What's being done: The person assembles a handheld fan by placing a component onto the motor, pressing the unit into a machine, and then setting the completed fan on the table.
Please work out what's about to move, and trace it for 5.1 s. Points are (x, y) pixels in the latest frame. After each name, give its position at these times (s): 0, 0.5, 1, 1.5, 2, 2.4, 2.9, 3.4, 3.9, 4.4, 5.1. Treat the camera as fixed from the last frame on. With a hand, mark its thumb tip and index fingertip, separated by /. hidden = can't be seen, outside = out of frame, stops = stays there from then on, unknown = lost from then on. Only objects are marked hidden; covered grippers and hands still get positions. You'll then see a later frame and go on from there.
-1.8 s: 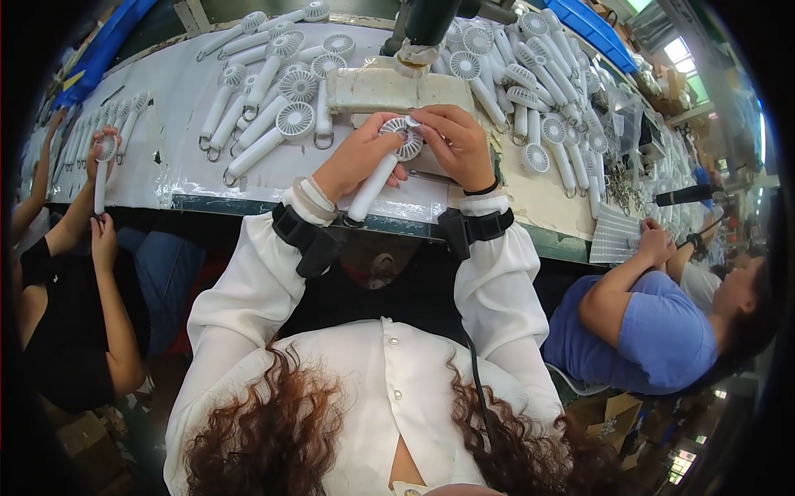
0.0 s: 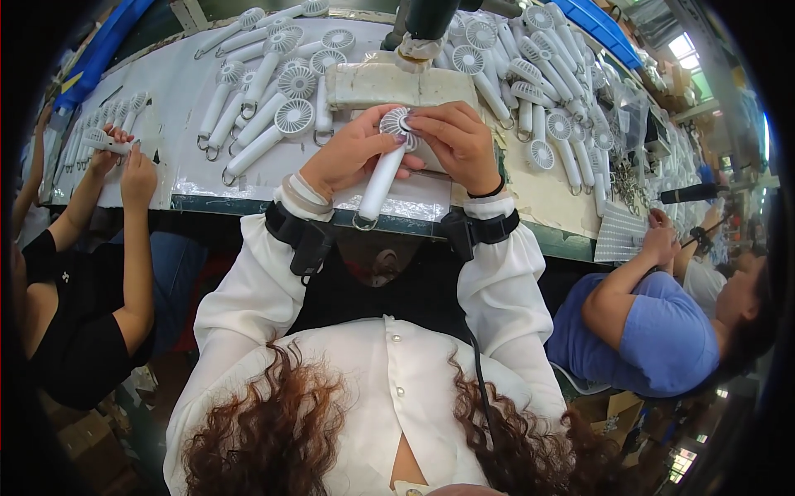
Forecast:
white handheld fan: (386, 162) (382, 162) (379, 162) (377, 160) (374, 159) (371, 157) stops
left hand: (401, 136)/(408, 113) (399, 137)/(406, 111) (390, 124)/(400, 113) (389, 123)/(400, 112) (386, 121)/(400, 108) (385, 123)/(395, 111) (387, 125)/(396, 112) (390, 127)/(391, 102) (389, 125)/(389, 99) (382, 116)/(397, 114) (394, 126)/(393, 109)
right hand: (421, 133)/(414, 121) (427, 138)/(411, 124) (427, 138)/(410, 125) (428, 141)/(408, 126) (428, 142)/(406, 126) (426, 142)/(402, 123) (423, 143)/(400, 122) (424, 142)/(400, 123) (423, 139)/(399, 119) (418, 137)/(400, 115) (417, 149)/(402, 112)

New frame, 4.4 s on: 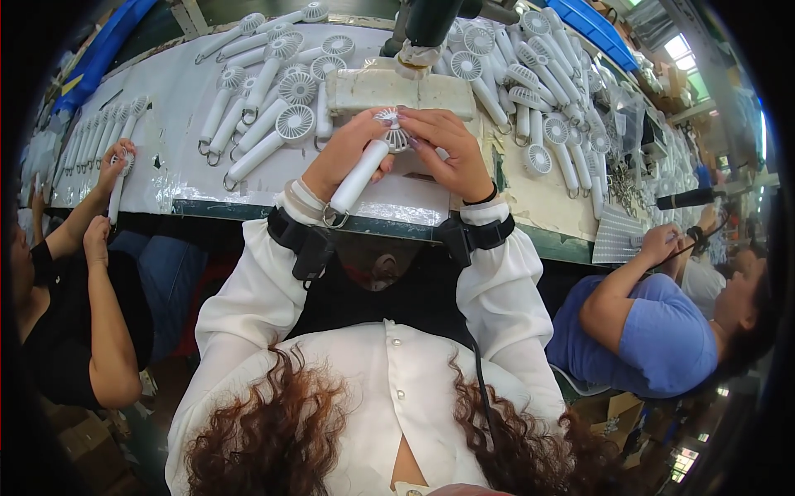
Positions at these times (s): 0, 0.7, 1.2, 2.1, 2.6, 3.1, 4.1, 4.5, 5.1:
white handheld fan: (369, 161) (370, 164) (374, 164) (381, 168) (381, 166) (390, 166) (385, 167) stops
left hand: (384, 122)/(399, 120) (396, 132)/(395, 115) (402, 139)/(399, 110) (395, 140)/(402, 120) (396, 136)/(405, 118) (402, 139)/(406, 119) (398, 142)/(404, 118) (396, 146)/(405, 118) (392, 151)/(403, 117)
right hand: (420, 143)/(402, 121) (419, 155)/(404, 119) (423, 149)/(410, 127) (423, 141)/(413, 129) (423, 139)/(415, 126) (428, 134)/(419, 124) (423, 142)/(415, 131) (423, 144)/(414, 131) unknown

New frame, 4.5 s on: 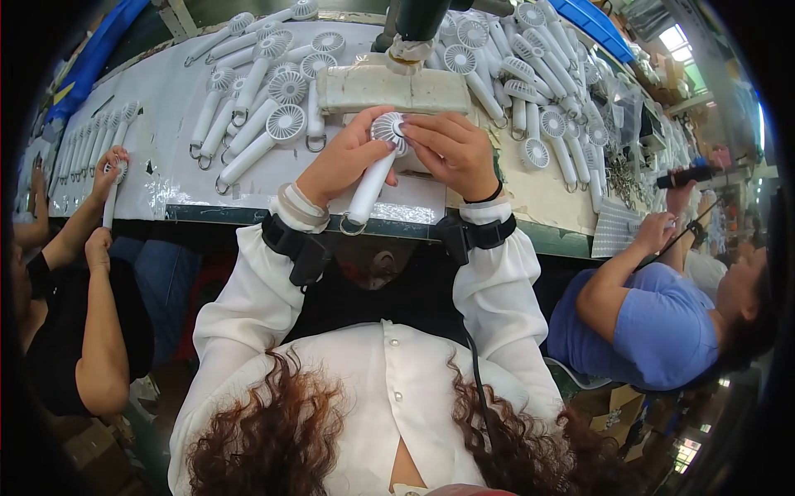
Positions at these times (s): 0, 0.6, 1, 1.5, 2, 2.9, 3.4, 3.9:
white handheld fan: (376, 166) (377, 167) (374, 166) (374, 167) (371, 166) (371, 164) (380, 164) (393, 130)
left hand: (390, 143)/(399, 114) (387, 149)/(397, 113) (389, 141)/(395, 113) (390, 141)/(394, 118) (385, 137)/(393, 115) (375, 115)/(398, 112) (401, 121)/(411, 114) (408, 163)/(390, 115)

